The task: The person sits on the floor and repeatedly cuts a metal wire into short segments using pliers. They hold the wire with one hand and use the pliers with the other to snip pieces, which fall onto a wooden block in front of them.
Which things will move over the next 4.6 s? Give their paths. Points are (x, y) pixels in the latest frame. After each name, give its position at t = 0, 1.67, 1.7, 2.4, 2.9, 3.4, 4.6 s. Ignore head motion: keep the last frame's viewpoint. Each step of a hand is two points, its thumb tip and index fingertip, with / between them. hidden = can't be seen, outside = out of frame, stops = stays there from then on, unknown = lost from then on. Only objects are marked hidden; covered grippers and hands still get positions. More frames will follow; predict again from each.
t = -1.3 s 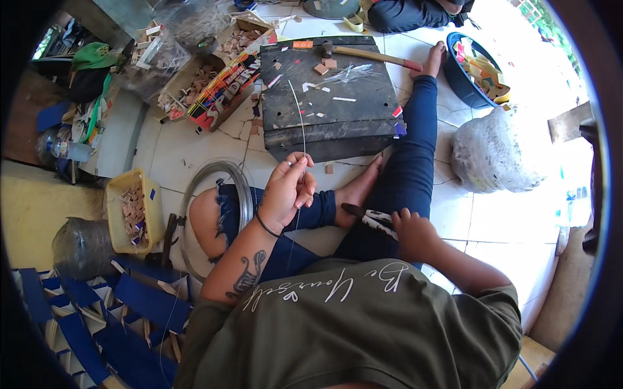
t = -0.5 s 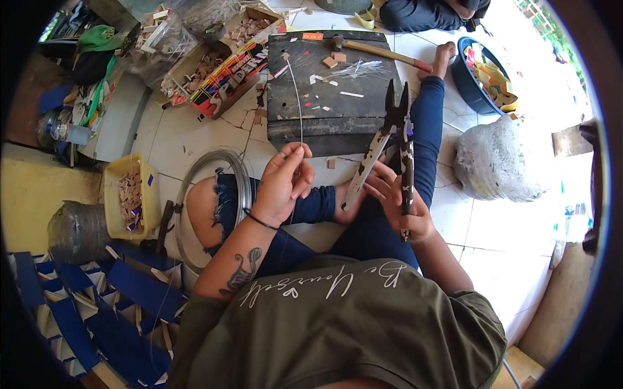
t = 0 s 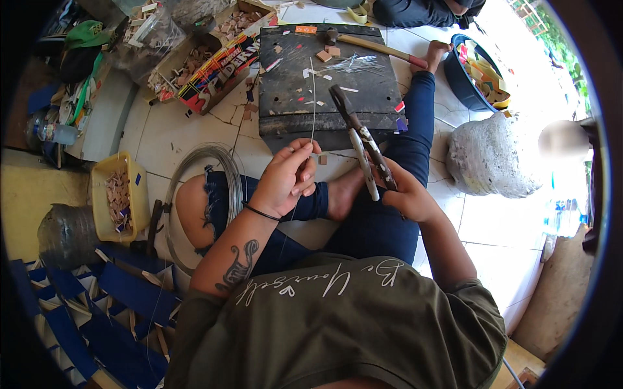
long metal cutting pliers: (360, 136) (350, 130) (350, 130) (357, 131) (347, 140) (348, 142) (357, 121)
coiled metal wire: (311, 144) (321, 144) (321, 144) (316, 136) (320, 133) (319, 137) (312, 140)
left hand: (307, 146)/(317, 151) (321, 144)/(327, 154) (321, 143)/(327, 153) (315, 134)/(321, 142) (320, 130)/(326, 139) (318, 133)/(329, 138) (312, 138)/(324, 140)
right hand: (385, 197)/(369, 162) (363, 176)/(359, 170) (363, 176)/(359, 170) (381, 174)/(359, 145) (375, 188)/(355, 157) (374, 187)/(354, 179) (372, 167)/(360, 152)

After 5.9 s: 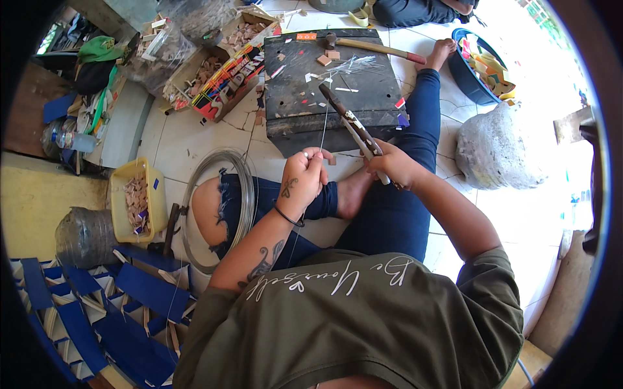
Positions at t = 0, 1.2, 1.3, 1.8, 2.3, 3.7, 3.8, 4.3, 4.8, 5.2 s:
long metal cutting pliers: (356, 127) (351, 140) (352, 133) (356, 129) (363, 134) (351, 138) (351, 138) (351, 138) (357, 128) (359, 130)
coiled metal wire: (320, 154) (322, 139) (322, 139) (324, 151) (315, 140) (319, 139) (319, 139) (321, 137) (323, 148) (322, 151)
left hand: (321, 153)/(332, 159) (322, 138)/(332, 144) (322, 140)/(333, 143) (323, 151)/(332, 157) (316, 139)/(326, 145) (321, 137)/(331, 143) (322, 137)/(331, 144) (321, 136)/(332, 144) (321, 145)/(329, 150) (322, 149)/(329, 155)
right hand: (368, 169)/(364, 158) (376, 186)/(359, 176) (375, 179)/(363, 169) (368, 167)/(362, 156) (388, 179)/(364, 152) (376, 179)/(355, 163) (374, 178)/(354, 164) (377, 179)/(358, 165) (372, 169)/(366, 160) (371, 169)/(366, 157)

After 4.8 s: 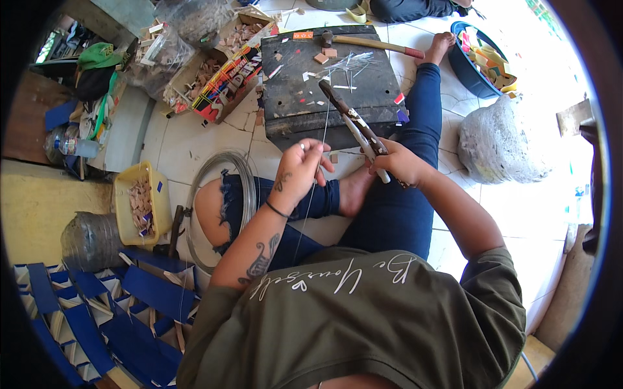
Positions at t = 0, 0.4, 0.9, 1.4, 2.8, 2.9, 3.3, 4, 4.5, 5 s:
long metal cutting pliers: (356, 125) (358, 127) (358, 110) (352, 132) (353, 124) (354, 126) (352, 144) (349, 140) (351, 140) (354, 129)
coiled metal wire: (322, 147) (322, 150) (317, 143) (317, 136) (317, 144) (316, 141) (318, 140) (319, 138) (320, 137) (319, 163)
left hand: (321, 143)/(329, 148) (321, 148)/(329, 153) (316, 141)/(323, 145) (318, 134)/(325, 137) (319, 142)/(328, 147) (317, 139)/(327, 144) (319, 137)/(330, 143) (320, 137)/(330, 142) (321, 136)/(331, 142) (320, 161)/(329, 163)
right hand: (373, 166)/(366, 157) (371, 166)/(367, 155) (378, 148)/(379, 131) (380, 175)/(356, 152) (372, 163)/(362, 148) (376, 168)/(359, 147) (382, 187)/(355, 162) (378, 182)/(353, 161) (378, 181)/(357, 168) (371, 173)/(363, 161)

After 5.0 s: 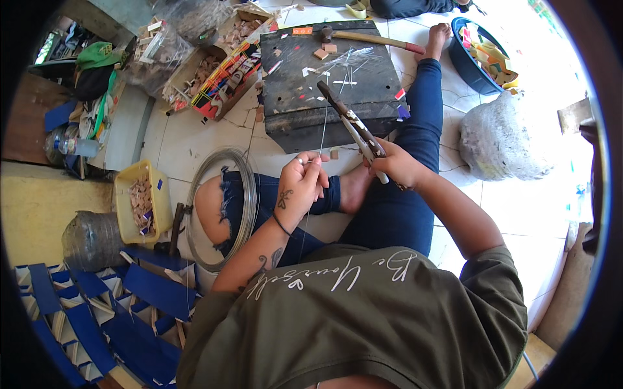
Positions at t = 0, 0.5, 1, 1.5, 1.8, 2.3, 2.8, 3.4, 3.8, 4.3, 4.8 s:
long metal cutting pliers: (354, 125) (353, 119) (349, 136) (354, 125) (355, 125) (358, 121) (351, 140) (359, 122) (355, 122) (356, 142) (352, 142)
coiled metal wire: (319, 159) (317, 149) (317, 142) (324, 150) (322, 151) (315, 141) (319, 139) (325, 157) (323, 151) (316, 144) (321, 143)
left hand: (320, 157)/(329, 160) (316, 147)/(325, 149) (318, 141)/(327, 143) (323, 150)/(333, 153) (323, 151)/(332, 155) (316, 141)/(325, 146) (320, 138)/(330, 143) (324, 152)/(333, 156) (321, 149)/(329, 155) (314, 143)/(323, 147) (320, 142)/(326, 145)
right hand: (372, 169)/(364, 157) (369, 163)/(361, 149) (378, 178)/(354, 156) (373, 166)/(365, 158) (370, 165)/(366, 153) (379, 168)/(361, 145) (381, 183)/(355, 158) (377, 165)/(369, 157) (369, 163)/(365, 150) (386, 189)/(359, 154) (377, 185)/(354, 166)

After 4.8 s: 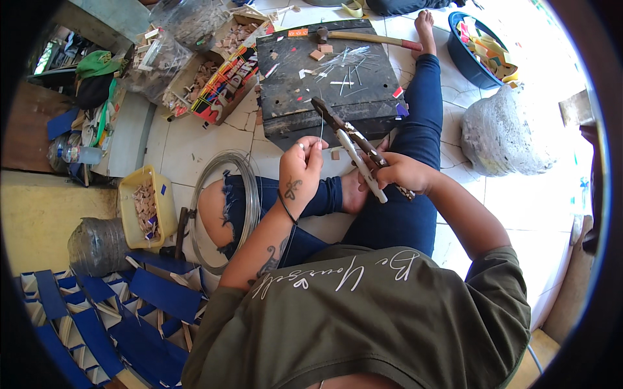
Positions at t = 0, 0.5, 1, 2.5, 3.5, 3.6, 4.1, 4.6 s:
long metal cutting pliers: (351, 142) (347, 128) (355, 127) (355, 127) (349, 140) (353, 135) (356, 128) (358, 127)
coiled metal wire: (320, 144) (318, 135) (313, 126) (323, 146) (320, 134) (324, 138) (324, 147) (320, 137)
left hand: (319, 143)/(325, 146) (317, 135)/(323, 139) (313, 123)/(322, 125) (322, 145)/(332, 150) (319, 134)/(327, 140) (322, 140)/(330, 145) (323, 146)/(331, 152) (319, 138)/(327, 143)
right hand: (377, 185)/(354, 167) (367, 169)/(361, 151) (382, 169)/(357, 139) (370, 166)/(365, 153) (377, 182)/(360, 174) (376, 177)/(364, 167) (373, 165)/(368, 155) (386, 172)/(360, 142)

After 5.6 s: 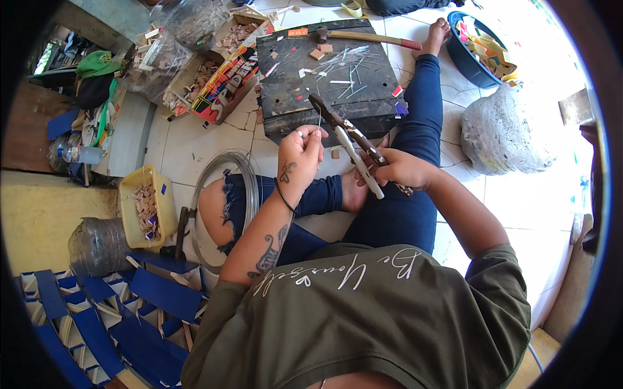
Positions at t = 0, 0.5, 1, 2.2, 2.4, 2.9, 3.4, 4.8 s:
long metal cutting pliers: (349, 138) (347, 127) (353, 130) (353, 124) (350, 114) (350, 134) stops
left hand: (319, 130)/(327, 136) (319, 125)/(328, 128) (314, 120)/(322, 121) (321, 142)/(329, 149) (321, 140)/(329, 148) (316, 130)/(325, 135) stops
right hand: (377, 180)/(355, 167) (367, 168)/(361, 151) (383, 173)/(357, 141) (368, 163)/(364, 151) (369, 154)/(367, 138) (378, 177)/(354, 151) (376, 178)/(357, 172) (376, 175)/(352, 153)

